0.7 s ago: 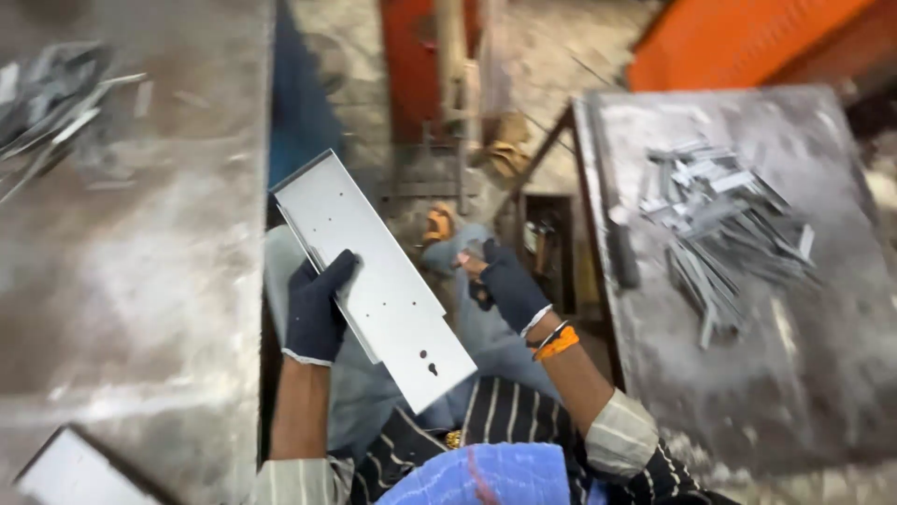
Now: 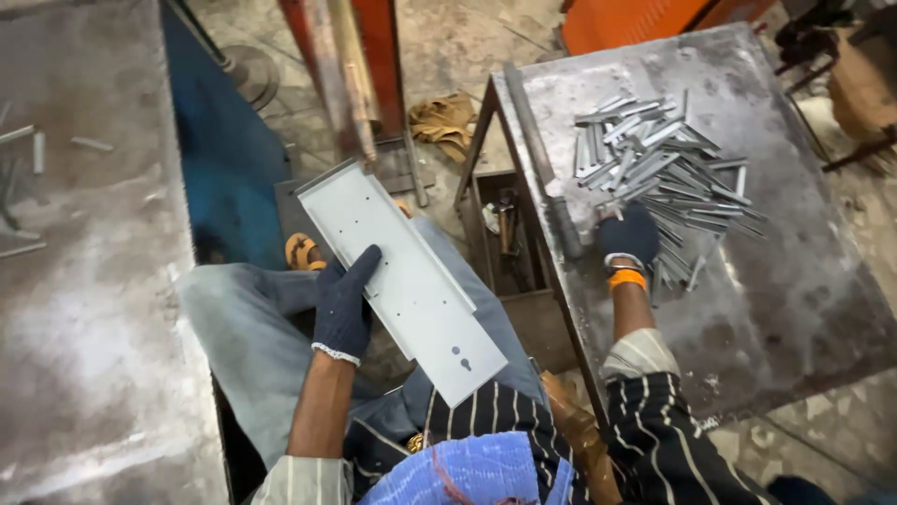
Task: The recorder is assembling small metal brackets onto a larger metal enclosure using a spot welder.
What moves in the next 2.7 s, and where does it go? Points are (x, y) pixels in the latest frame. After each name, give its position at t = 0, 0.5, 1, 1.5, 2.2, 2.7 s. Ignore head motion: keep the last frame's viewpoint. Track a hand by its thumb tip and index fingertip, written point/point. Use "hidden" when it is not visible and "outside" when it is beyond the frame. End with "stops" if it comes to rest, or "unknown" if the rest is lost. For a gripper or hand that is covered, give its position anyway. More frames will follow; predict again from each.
grey sheet-metal enclosure panel: (401, 281) (376, 271) (363, 284) (358, 274) (337, 282) (350, 272)
small narrow metal bracket: hidden (388, 246) (378, 250) (356, 259) (370, 246) (384, 231)
left hand: (373, 254)/(373, 240) (372, 276)/(374, 263) (354, 269)/(352, 255) (364, 271)/(355, 261) (337, 282)/(330, 266) (349, 279)/(329, 252)
right hand: (615, 215)/(627, 217) (379, 257)/(391, 244) (382, 254)/(389, 241) (366, 276)/(366, 264) (381, 272)/(373, 238) (395, 262)/(392, 224)

